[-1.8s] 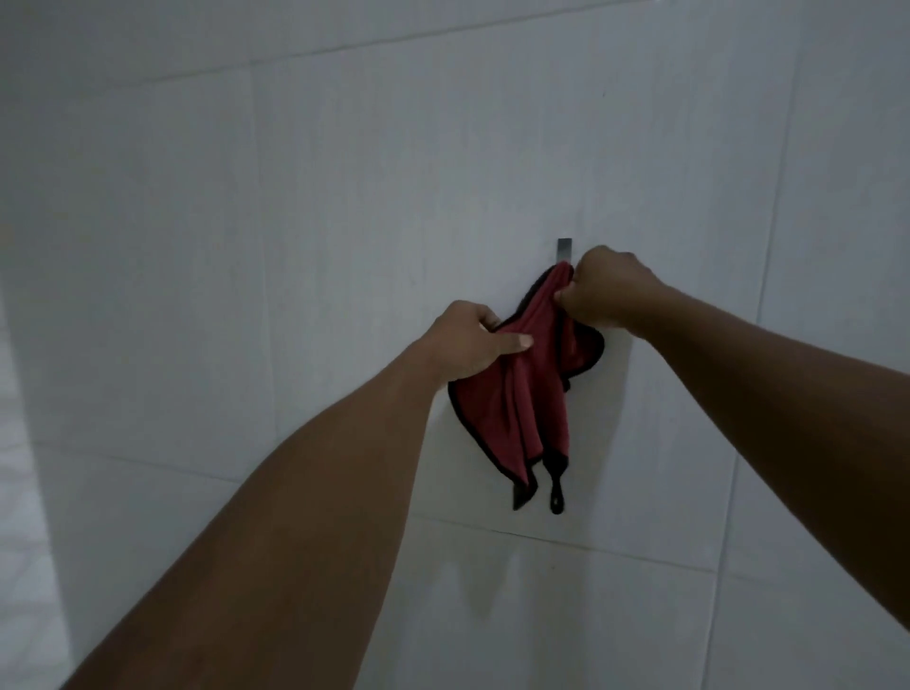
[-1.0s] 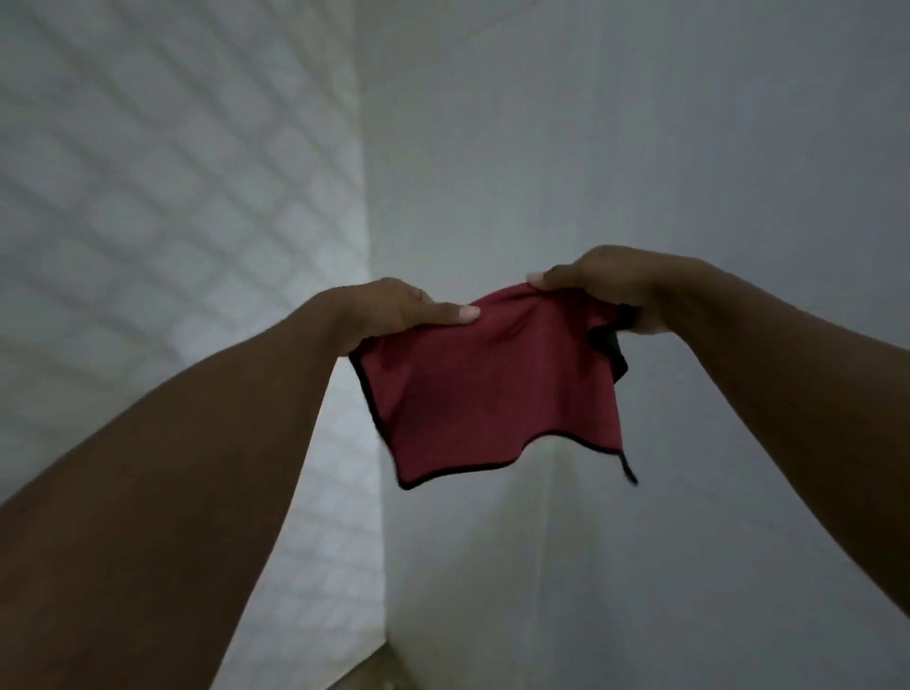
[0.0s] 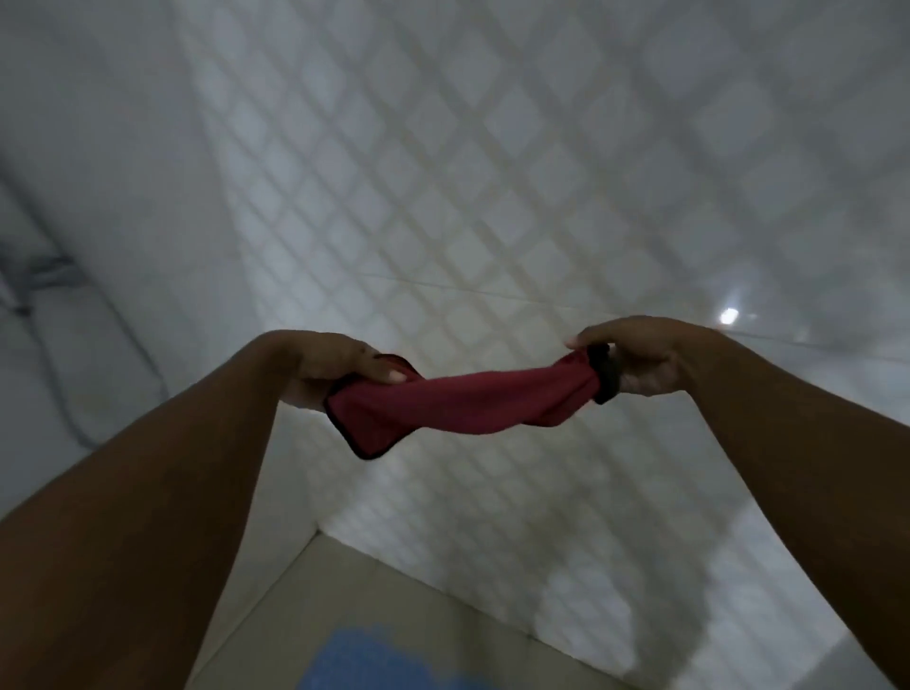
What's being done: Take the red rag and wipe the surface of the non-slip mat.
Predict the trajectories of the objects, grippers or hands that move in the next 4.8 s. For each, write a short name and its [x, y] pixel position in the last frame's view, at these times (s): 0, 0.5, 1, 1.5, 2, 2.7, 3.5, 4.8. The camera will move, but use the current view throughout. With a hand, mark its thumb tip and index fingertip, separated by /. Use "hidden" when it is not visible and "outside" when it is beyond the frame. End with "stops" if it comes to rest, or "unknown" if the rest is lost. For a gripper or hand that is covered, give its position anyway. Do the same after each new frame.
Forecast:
red rag with black trim: [476, 401] [348, 601] outside outside outside outside outside outside
left hand: [402, 387]/[402, 392] [140, 671]/[220, 642] outside outside outside outside outside outside
right hand: [569, 353]/[569, 357] [439, 502]/[437, 511] outside outside outside outside outside outside

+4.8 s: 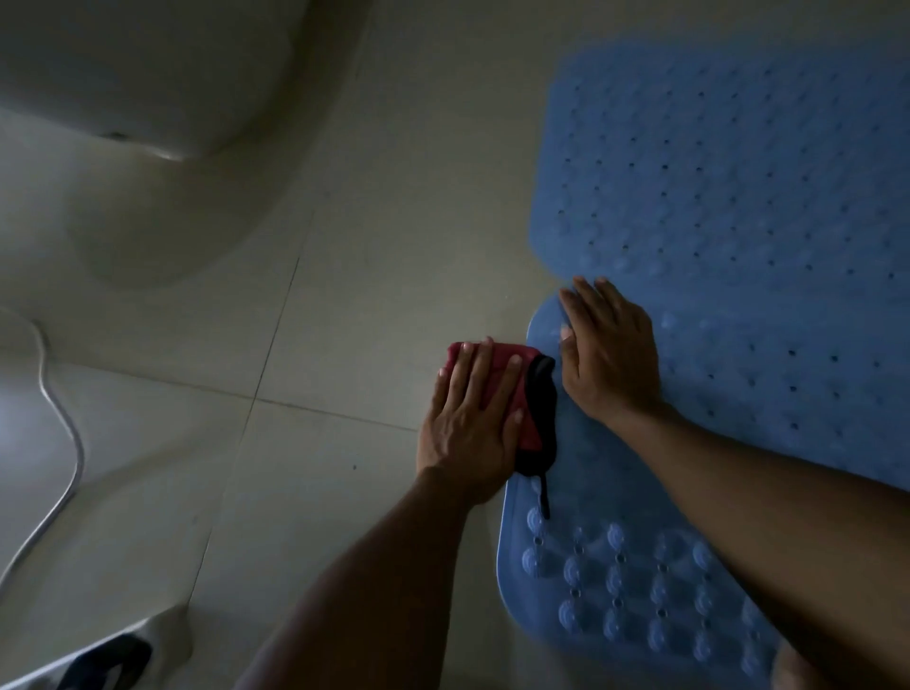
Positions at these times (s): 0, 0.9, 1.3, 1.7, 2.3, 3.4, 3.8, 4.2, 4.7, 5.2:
red rag with black trim: [518, 401] [520, 196] [526, 119] [523, 112] [533, 83] outside outside outside outside outside
left hand: [515, 409]/[510, 361] [531, 191]/[516, 151] [539, 110]/[526, 78] [539, 107]/[522, 78] [547, 85]/[539, 61] [757, 22]/[741, 4] [787, 34]/[775, 0] outside outside outside
right hand: [572, 327]/[575, 293] [594, 141]/[608, 110] [624, 106]/[643, 69] [623, 114]/[644, 78] [623, 121]/[643, 87] [763, 101]/[806, 72] [897, 113]/outside outside outside outside

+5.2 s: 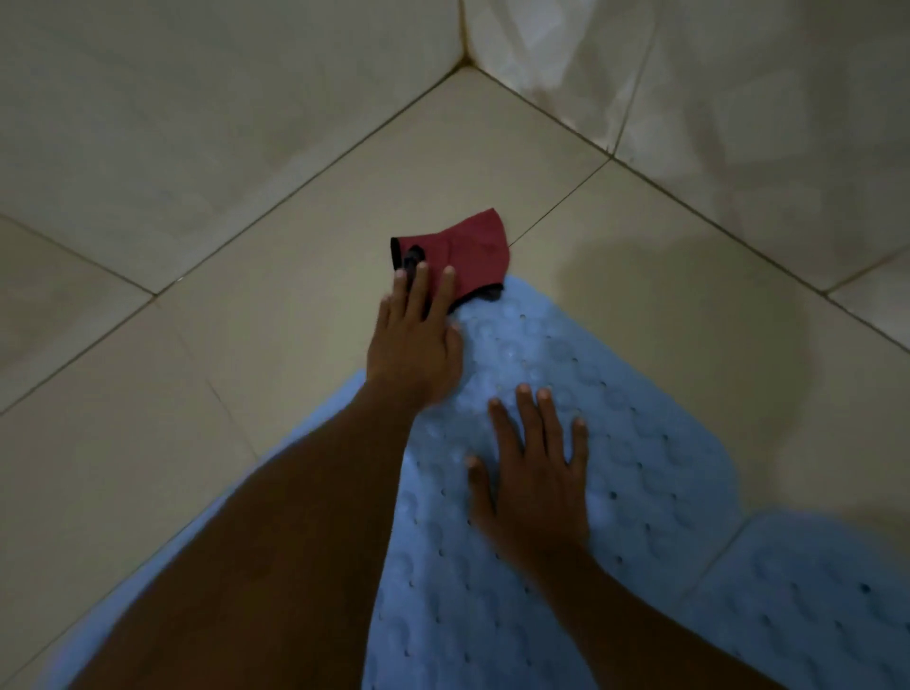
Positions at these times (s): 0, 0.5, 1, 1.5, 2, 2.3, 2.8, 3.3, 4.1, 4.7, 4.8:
red rag with black trim: [455, 259] [448, 257] [620, 322] [729, 414] outside outside outside outside outside outside outside
left hand: [454, 324]/[445, 273] [455, 387]/[443, 340] [489, 413]/[478, 361] [685, 583]/[638, 483] [710, 616]/[637, 479] [815, 661]/[694, 517] [803, 652]/[689, 510] [794, 652]/[686, 507] outside outside outside
right hand: [480, 457]/[500, 404] [459, 288]/[442, 258] [614, 369]/[611, 318] [748, 464]/[721, 398] outside outside outside outside outside outside outside

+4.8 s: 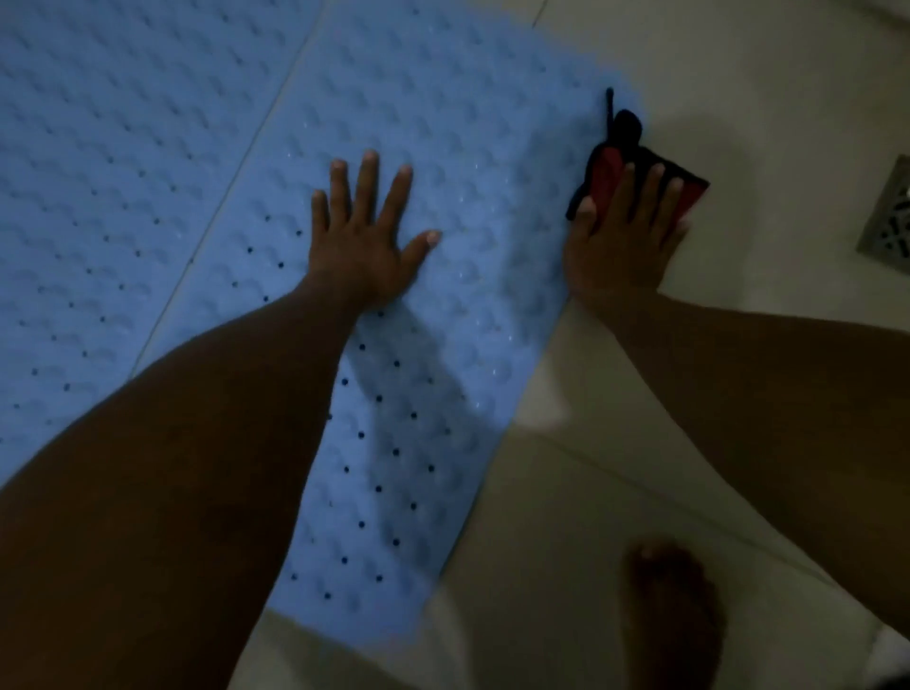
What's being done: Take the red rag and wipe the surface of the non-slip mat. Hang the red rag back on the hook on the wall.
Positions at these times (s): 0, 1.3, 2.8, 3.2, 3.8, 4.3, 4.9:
red rag with black trim: [634, 182] [480, 575] [210, 585] [92, 598] hidden hidden hidden
left hand: [435, 235]/[404, 170] [433, 590]/[399, 508] [211, 604]/[197, 582] [84, 575]/[87, 591] unknown
right hand: [589, 207]/[638, 174] [433, 403]/[434, 353] [325, 463]/[335, 398] [190, 484]/[185, 451] unknown

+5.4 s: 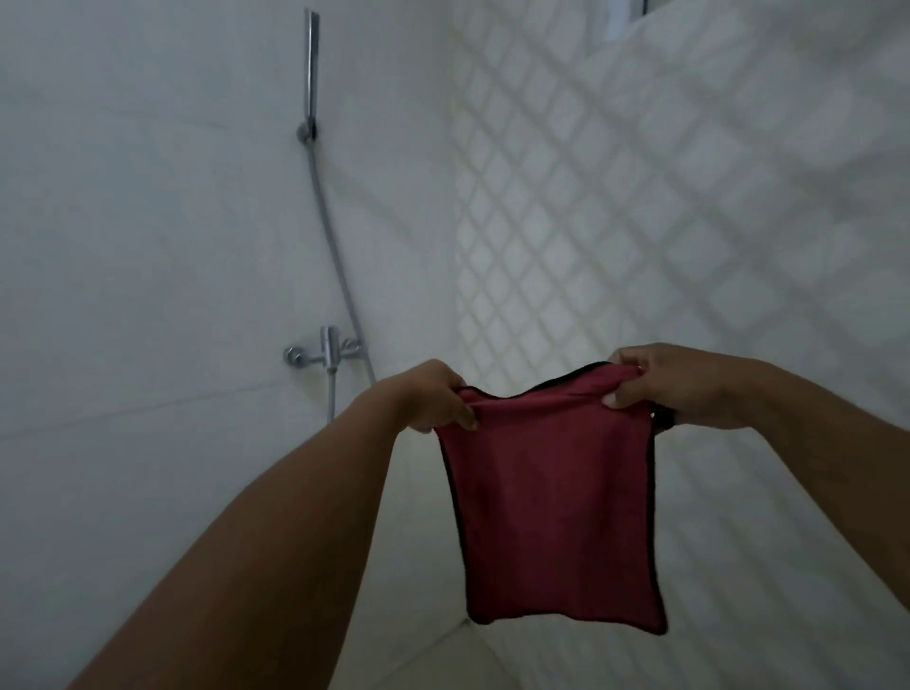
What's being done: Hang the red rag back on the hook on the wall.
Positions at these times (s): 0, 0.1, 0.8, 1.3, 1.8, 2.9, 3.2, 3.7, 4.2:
red rag with black trim: [557, 498] [593, 461] outside hidden hidden hidden hidden hidden hidden
left hand: [477, 427]/[471, 412] [499, 381]/[494, 375] outside unknown
right hand: [608, 407]/[601, 397] [635, 367]/[619, 357] outside unknown

